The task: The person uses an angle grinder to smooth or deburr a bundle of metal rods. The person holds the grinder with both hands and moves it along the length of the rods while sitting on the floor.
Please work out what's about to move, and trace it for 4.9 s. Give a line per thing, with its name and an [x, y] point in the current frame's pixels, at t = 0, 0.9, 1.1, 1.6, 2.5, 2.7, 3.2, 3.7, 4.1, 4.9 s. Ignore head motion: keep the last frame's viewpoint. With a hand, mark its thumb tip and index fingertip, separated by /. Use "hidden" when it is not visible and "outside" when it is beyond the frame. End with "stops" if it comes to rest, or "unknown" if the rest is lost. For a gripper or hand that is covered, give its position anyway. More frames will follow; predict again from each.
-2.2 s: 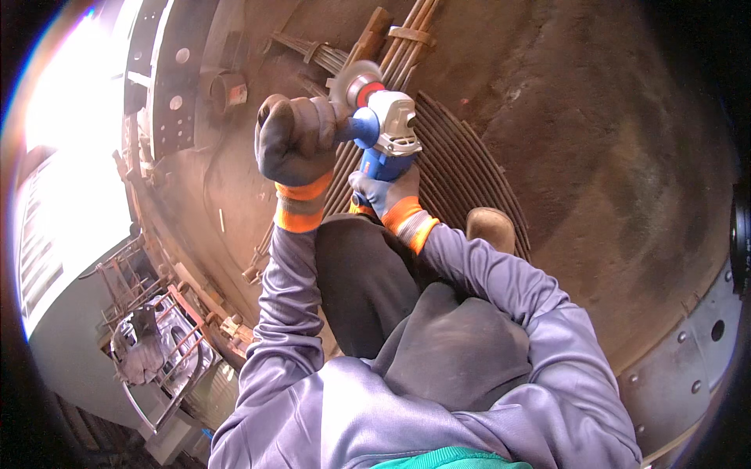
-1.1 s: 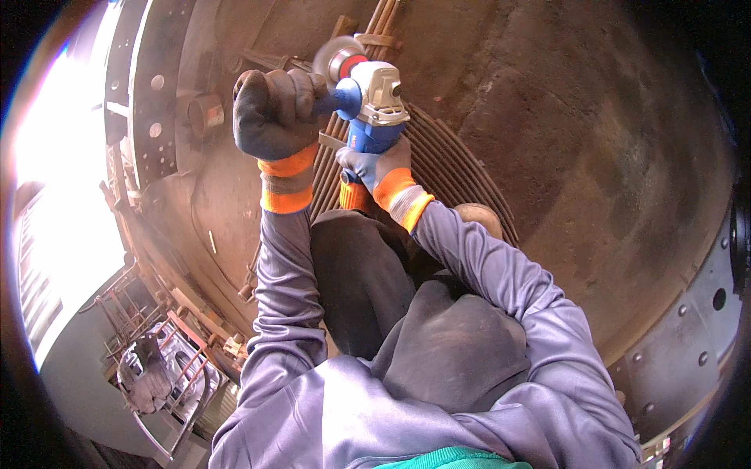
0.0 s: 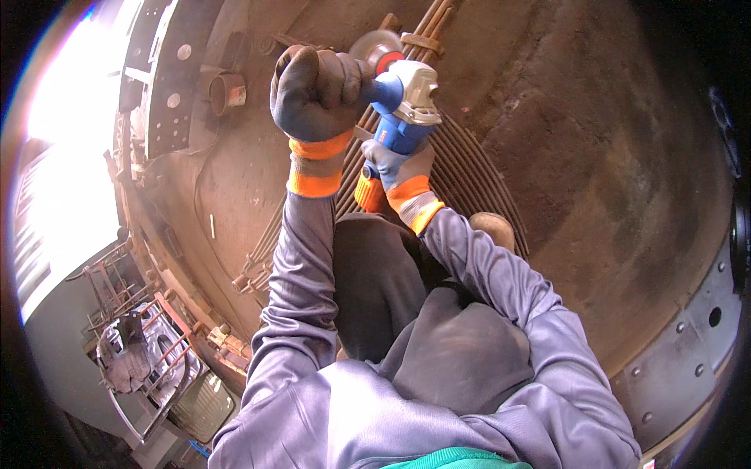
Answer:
blue angle grinder with wire cup brush: [407, 101] [411, 102] [406, 108] [405, 108] [418, 77] [389, 80] [401, 95] [402, 94] [400, 95] [390, 105]
left hand: [295, 58]/[309, 80] [305, 49]/[317, 75] [300, 58]/[312, 81] [306, 58]/[314, 77] [326, 124]/[330, 100] [361, 152]/[349, 138] [367, 150]/[365, 142] [376, 144]/[371, 133] [383, 140]/[367, 135] [375, 151]/[367, 140]
right hand: [366, 141]/[382, 125] [363, 149]/[380, 134] [363, 153]/[382, 137] [356, 157]/[380, 141] [410, 128]/[423, 103] [418, 121]/[424, 85] [420, 130]/[425, 96] [426, 126]/[431, 94] [426, 120]/[433, 97] [421, 124]/[425, 101]

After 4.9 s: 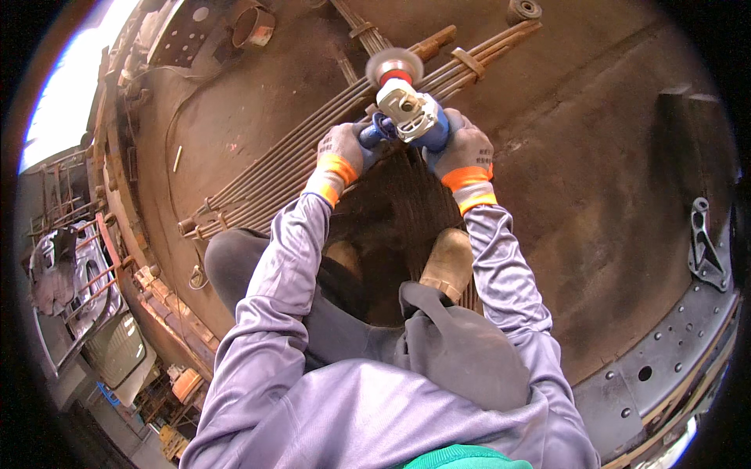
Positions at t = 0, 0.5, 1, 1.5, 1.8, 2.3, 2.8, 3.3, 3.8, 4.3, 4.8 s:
blue angle grinder with wire cup brush: [407, 111] [404, 108] [403, 111] [404, 115] [410, 118] [392, 108] [395, 105] [402, 96] [451, 77] [430, 113] [429, 103]
left hand: [377, 144]/[373, 133] [379, 141]/[375, 129] [379, 143]/[375, 134] [375, 155]/[374, 144] [376, 155]/[378, 145] [370, 148]/[370, 141] [367, 138]/[369, 132] [373, 126]/[373, 120] [397, 108]/[396, 95] [383, 143]/[383, 132] [386, 133]/[387, 124]
right hand: [428, 137]/[440, 120] [426, 134]/[438, 115] [427, 130]/[438, 112] [426, 145]/[440, 127] [434, 150]/[446, 130] [427, 144]/[438, 124] [427, 142]/[441, 122] [435, 132]/[447, 113] [458, 120]/[476, 104] [454, 154]/[468, 135] [449, 142]/[465, 125]

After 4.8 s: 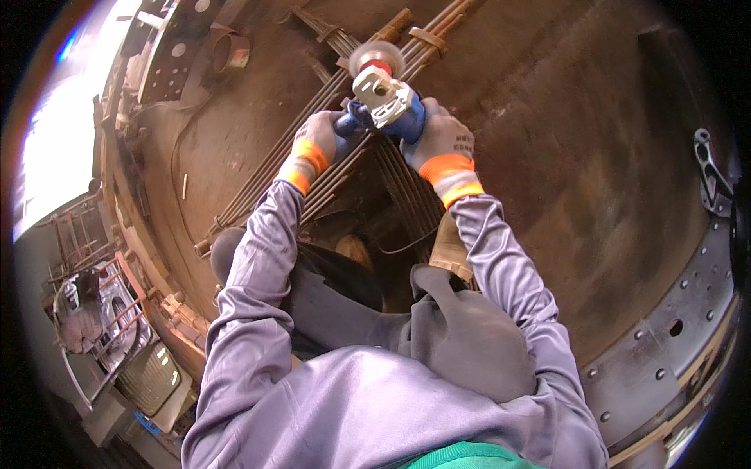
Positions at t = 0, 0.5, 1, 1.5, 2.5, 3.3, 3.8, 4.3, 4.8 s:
blue angle grinder with wire cup brush: [385, 98] [392, 87] [371, 114] [384, 119] [383, 143] [382, 141] [372, 134] [378, 135] [391, 144]
left hand: [352, 137]/[352, 127] [358, 127]/[356, 116] [339, 158]/[337, 149] [362, 163]/[359, 153] [369, 187]/[364, 180] [362, 188]/[361, 181] [357, 181]/[352, 171] [361, 179]/[357, 172] [369, 186]/[364, 180]
right hand: [411, 132]/[423, 112] [412, 127]/[426, 105] [391, 149]/[401, 125] [399, 139]/[399, 110] [397, 160]/[394, 135] [397, 155]/[390, 131] [386, 150]/[382, 126] [390, 151]/[386, 122] [400, 159]/[398, 131]

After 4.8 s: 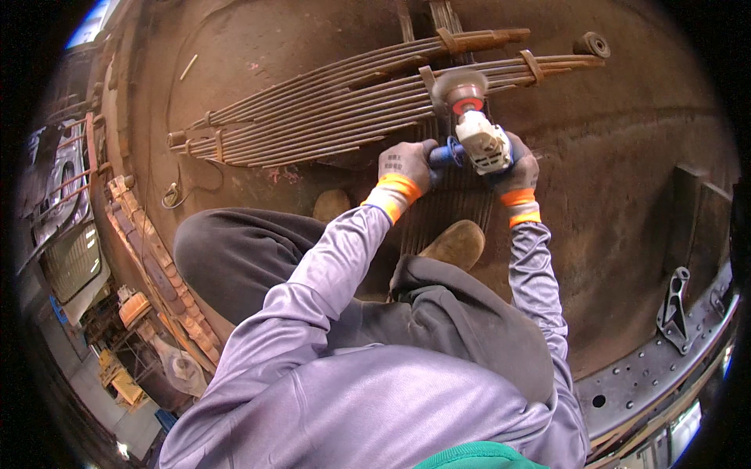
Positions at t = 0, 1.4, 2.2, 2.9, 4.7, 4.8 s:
blue angle grinder with wire cup brush: [482, 142] [541, 129] [502, 126] [455, 87] [422, 63] [419, 57]
left hand: [438, 165]/[434, 156] [485, 141]/[483, 126] [440, 157]/[441, 144] [394, 123]/[404, 112] [375, 119]/[380, 112] [377, 115]/[383, 108]
right hand: [478, 158]/[495, 135] [523, 159]/[547, 142] [508, 180]/[530, 155] [451, 144]/[476, 120] [424, 120]/[447, 103] [427, 113]/[449, 95]

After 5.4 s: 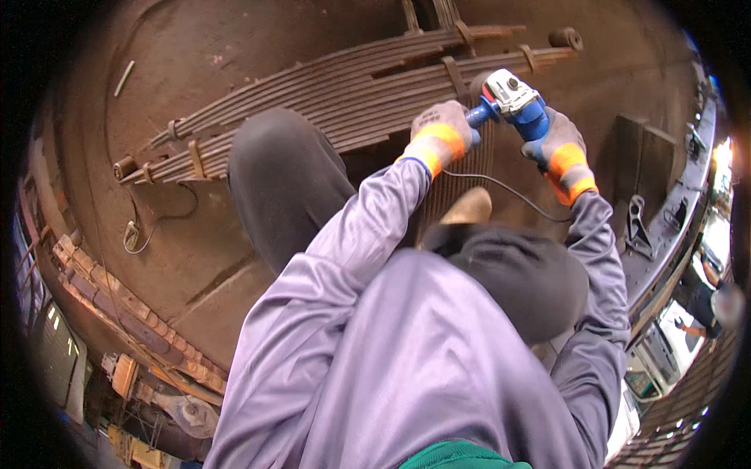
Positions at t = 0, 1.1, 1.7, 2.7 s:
blue angle grinder with wire cup brush: [514, 100] [521, 130] [572, 105] [565, 83]
left hand: [465, 133]/[459, 124] [472, 146]/[474, 136] [535, 117]/[520, 102] [531, 96]/[515, 87]
right hand: [523, 143]/[531, 119] [517, 171]/[532, 153] [567, 148]/[574, 130] [559, 122]/[560, 109]

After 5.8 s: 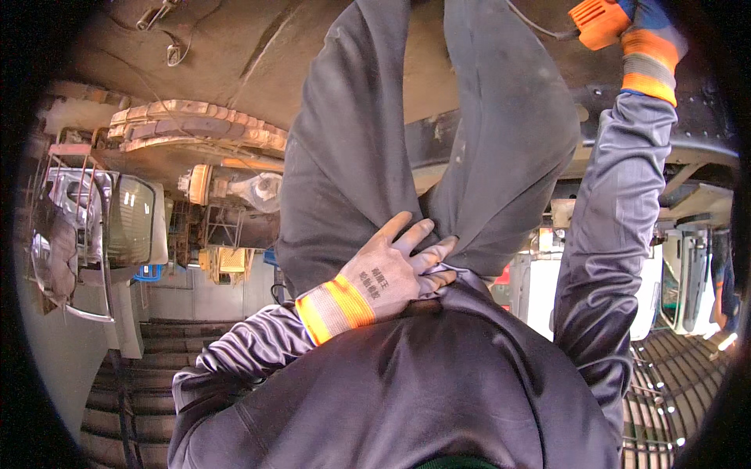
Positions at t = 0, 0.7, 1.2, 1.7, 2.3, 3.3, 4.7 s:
left hand: [434, 294]/[453, 272] [448, 365]/[482, 318] unknown

